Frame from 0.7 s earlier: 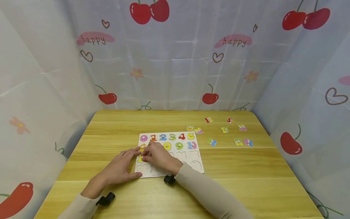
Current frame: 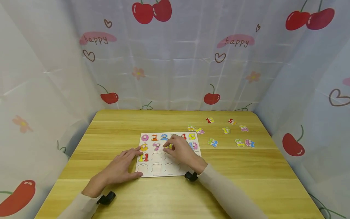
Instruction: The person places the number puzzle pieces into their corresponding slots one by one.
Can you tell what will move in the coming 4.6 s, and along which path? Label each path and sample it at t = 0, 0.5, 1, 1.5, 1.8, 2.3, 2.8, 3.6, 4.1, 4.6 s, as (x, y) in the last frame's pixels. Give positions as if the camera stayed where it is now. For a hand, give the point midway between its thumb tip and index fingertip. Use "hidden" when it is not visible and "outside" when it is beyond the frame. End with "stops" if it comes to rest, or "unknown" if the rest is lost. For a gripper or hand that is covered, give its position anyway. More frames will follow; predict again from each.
green and blue number 12 piece: (213, 142) (214, 142) (214, 142) (214, 142) (213, 143) (204, 141) (179, 146) (156, 158) stops
right hand: (165, 149) (194, 141) (213, 141) (215, 142) (215, 142) (205, 141) (180, 147) (158, 157) (158, 157) (168, 153)

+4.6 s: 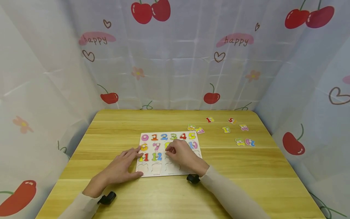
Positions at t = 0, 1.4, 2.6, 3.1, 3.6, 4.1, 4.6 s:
yellow and green number 13 piece: (240, 142) hidden (236, 142) (218, 142) (197, 145) (177, 152) (170, 156)
right hand: (168, 153) (237, 139) (236, 140) (220, 141) (199, 144) (177, 153) (171, 157)

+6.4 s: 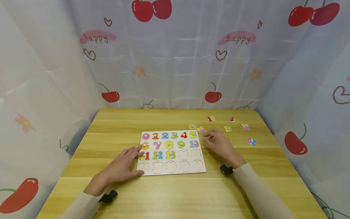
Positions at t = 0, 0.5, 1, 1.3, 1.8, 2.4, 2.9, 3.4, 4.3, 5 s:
pink and yellow number 14 piece: (246, 127) (245, 127) (245, 128) (243, 131) (242, 130) (229, 130) (210, 137) (192, 150) (183, 154) (183, 154)
right hand: (205, 139) (235, 128) (244, 127) (244, 129) (243, 128) (230, 130) (212, 138) (193, 151) (183, 155) (185, 155)

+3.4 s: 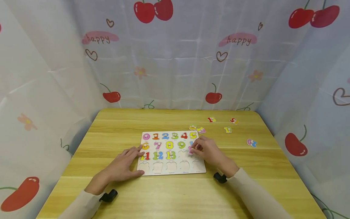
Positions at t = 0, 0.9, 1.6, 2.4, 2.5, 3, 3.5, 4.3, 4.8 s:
pink and yellow number 14 piece: (192, 150) (183, 154) stops
yellow and red number 15 piece: (232, 120) (232, 120) (232, 120) (232, 120) (232, 120) (232, 120) (232, 123) (235, 127) (229, 126)
right hand: (193, 151) (183, 156) (186, 156) (213, 133) (219, 129) (235, 123) (235, 124) (238, 126) (232, 127)

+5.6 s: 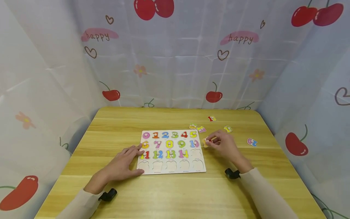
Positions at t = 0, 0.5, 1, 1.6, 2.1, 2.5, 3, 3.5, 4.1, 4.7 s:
yellow and red number 15 piece: (208, 142) (196, 153) stops
green and orange number 16 piece: (192, 127) (192, 127) (192, 127) (192, 127) (192, 127) (192, 127) (193, 126) (193, 125) (179, 130) (151, 160)
right hand: (208, 142) (198, 154) (197, 154) (197, 153) (198, 133) (195, 125) (194, 126) (193, 124) (180, 131) (152, 159)

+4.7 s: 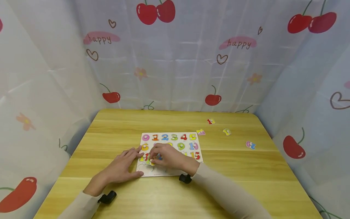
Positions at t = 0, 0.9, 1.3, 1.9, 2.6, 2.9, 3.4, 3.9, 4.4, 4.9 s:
green and orange number 16 piece: (150, 162) (144, 168) stops
yellow and pink number 17 piece: (201, 132) (201, 132) (201, 132) (201, 132) (201, 132) (201, 132) (200, 132) (200, 131) (195, 130) (177, 146)
right hand: (152, 161) (144, 169) (146, 169) (170, 149) (203, 129) (202, 131) (202, 132) (202, 132) (197, 131) (178, 147)

